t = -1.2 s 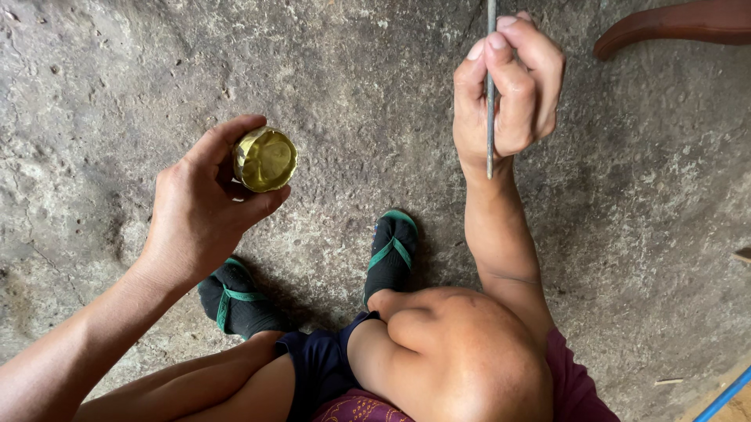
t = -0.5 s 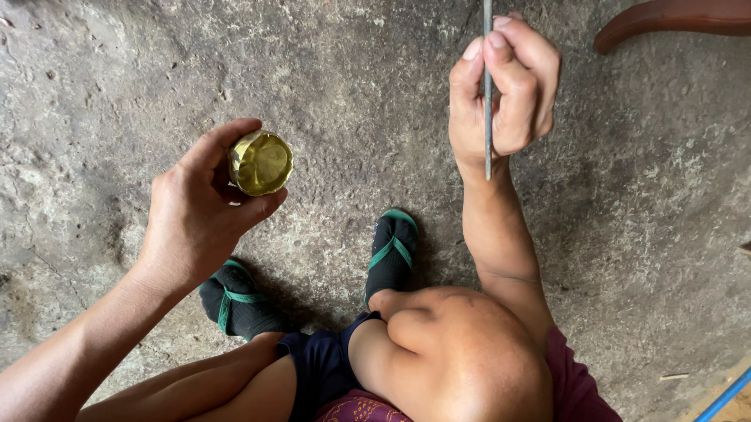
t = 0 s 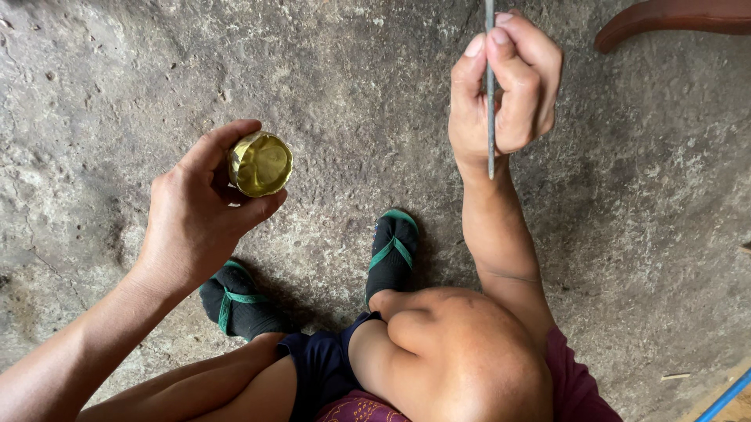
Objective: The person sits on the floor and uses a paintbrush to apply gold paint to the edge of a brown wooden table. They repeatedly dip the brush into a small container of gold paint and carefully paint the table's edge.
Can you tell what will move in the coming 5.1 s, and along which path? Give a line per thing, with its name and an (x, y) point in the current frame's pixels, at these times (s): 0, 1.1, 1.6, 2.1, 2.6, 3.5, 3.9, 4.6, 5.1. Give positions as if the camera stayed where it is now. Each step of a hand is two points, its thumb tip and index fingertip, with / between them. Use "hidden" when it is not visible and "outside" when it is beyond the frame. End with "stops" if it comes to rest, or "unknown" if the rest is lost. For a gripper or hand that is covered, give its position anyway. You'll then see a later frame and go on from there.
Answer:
thin gray paintbrush: (490, 80) (505, 82) (526, 93) (533, 77) (533, 75) (515, 81) (527, 89) stops
left hand: (278, 196)/(252, 124) (280, 199)/(255, 128) (281, 202)/(259, 133) stops
right hand: (482, 30)/(495, 33) (495, 40)/(505, 46) (505, 61)/(525, 62) (511, 45)/(529, 46) (512, 38)/(526, 37) (500, 33)/(508, 43) (512, 51)/(527, 56) (511, 42)/(525, 55) (508, 48)/(523, 54)

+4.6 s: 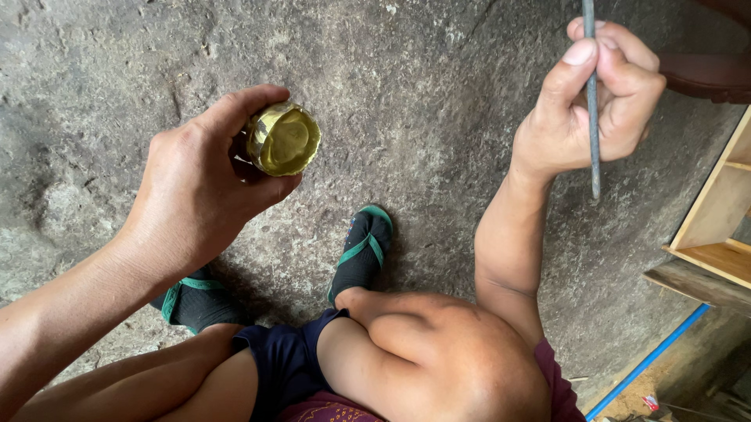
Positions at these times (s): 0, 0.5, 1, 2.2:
thin gray paintbrush: (591, 89) (590, 91) (588, 85) (563, 88)
right hand: (589, 44)/(593, 60) (587, 48)/(596, 58) (585, 42)/(593, 46) (568, 34)/(572, 49)

